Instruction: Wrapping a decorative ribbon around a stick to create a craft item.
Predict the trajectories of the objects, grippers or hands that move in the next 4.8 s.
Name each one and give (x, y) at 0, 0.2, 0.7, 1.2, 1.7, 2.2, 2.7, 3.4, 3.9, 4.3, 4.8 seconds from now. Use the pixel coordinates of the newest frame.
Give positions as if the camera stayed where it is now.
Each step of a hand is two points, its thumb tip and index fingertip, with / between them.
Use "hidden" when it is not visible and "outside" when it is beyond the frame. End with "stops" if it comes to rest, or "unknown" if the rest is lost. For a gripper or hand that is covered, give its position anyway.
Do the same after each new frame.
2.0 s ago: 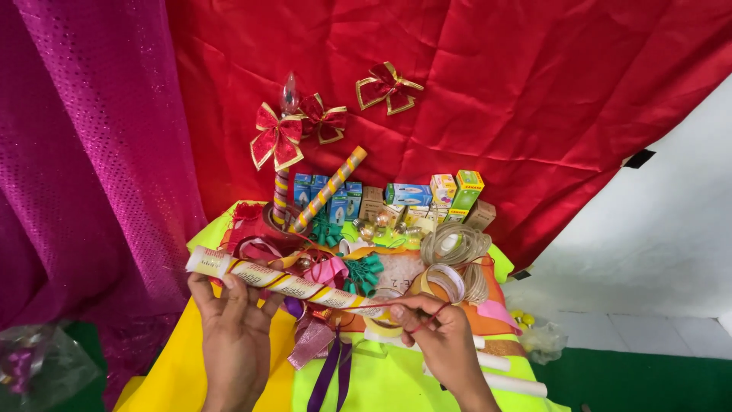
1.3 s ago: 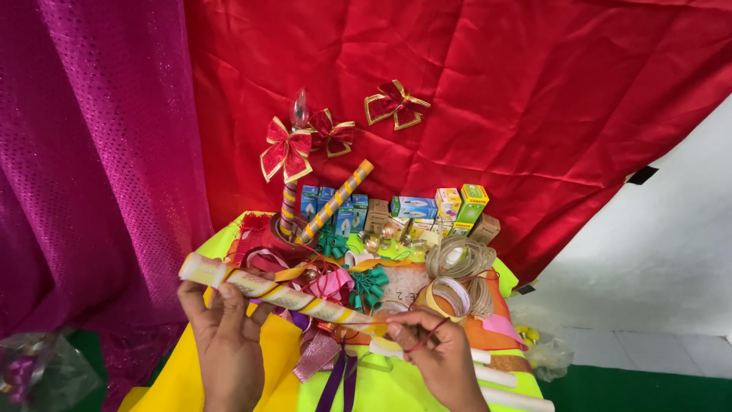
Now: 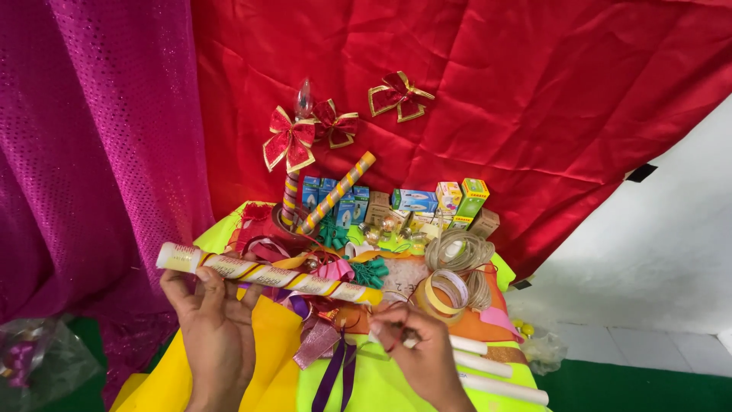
white stick with yellow spiral stripe: (270, 276) (276, 282) (273, 280) (268, 276) (286, 287) (281, 278) (285, 286) (288, 290) (293, 295) (304, 304) (305, 304)
thin dark red ribbon: (366, 318) (385, 311) (376, 314) (385, 305) (396, 314) (372, 321) (381, 325) (382, 332) (383, 335) (386, 343) (386, 343)
left hand: (207, 268)/(196, 266) (214, 267)/(204, 261) (199, 267)/(197, 267) (210, 269)/(197, 265) (224, 265)/(217, 257) (208, 267)/(205, 271) (232, 269)/(220, 263) (222, 264)/(219, 266) (222, 265)/(222, 259) (226, 268)/(231, 261) (231, 267)/(233, 260)
right hand: (371, 329)/(368, 323) (393, 312)/(389, 309) (380, 323)/(380, 316) (393, 312)/(390, 314) (413, 298)/(408, 300) (371, 329)/(370, 332) (386, 317)/(385, 325) (387, 323)/(384, 326) (389, 329)/(386, 330) (383, 328)/(378, 328) (380, 330)/(375, 329)

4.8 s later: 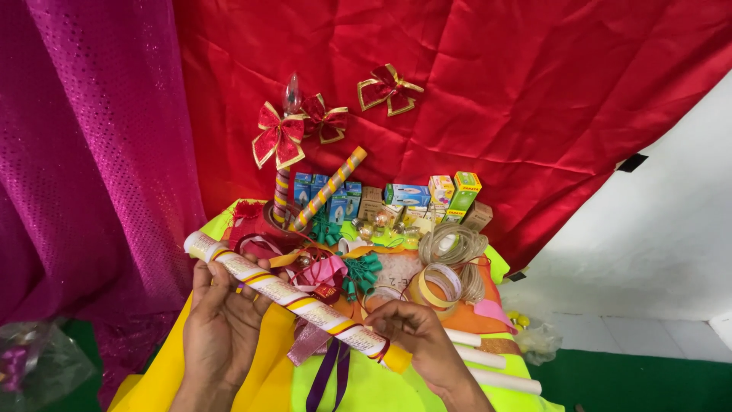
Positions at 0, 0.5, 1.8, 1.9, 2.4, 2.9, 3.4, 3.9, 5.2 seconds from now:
white stick with yellow spiral stripe: (297, 301) (306, 338) (332, 360) (335, 360) (343, 361) (340, 366) stops
thin dark red ribbon: (380, 338) (352, 317) (362, 322) (362, 324) (363, 320) (365, 326) (365, 333) stops
left hand: (221, 265)/(222, 259) (313, 296)/(307, 275) (351, 319)/(361, 312) (354, 320)/(364, 313) (356, 324)/(365, 320) (365, 336)/(368, 331) (365, 335)/(372, 336) (356, 329)/(366, 338) (355, 327)/(364, 335)
right hand: (373, 325)/(368, 324) (365, 323)/(360, 319) (370, 328)/(366, 321) (367, 328)/(366, 322) (368, 323)/(366, 315) (368, 333)/(383, 293) (364, 338)/(382, 311) (364, 343)/(379, 310) (366, 335)/(365, 318)

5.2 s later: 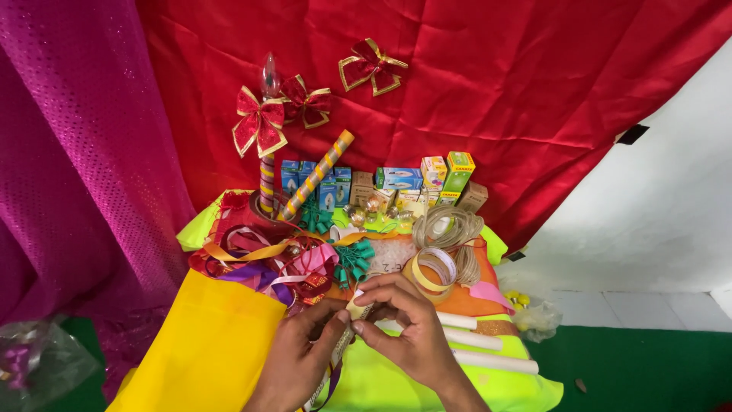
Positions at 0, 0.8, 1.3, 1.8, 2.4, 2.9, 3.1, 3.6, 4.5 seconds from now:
right hand: (355, 323)/(354, 306) (358, 325)/(358, 307) (357, 326)/(361, 307) (358, 325)/(367, 308) (362, 322)/(372, 308) (364, 322)/(373, 308) (362, 324)/(371, 309) (362, 321)/(363, 306) (359, 321)/(359, 302)

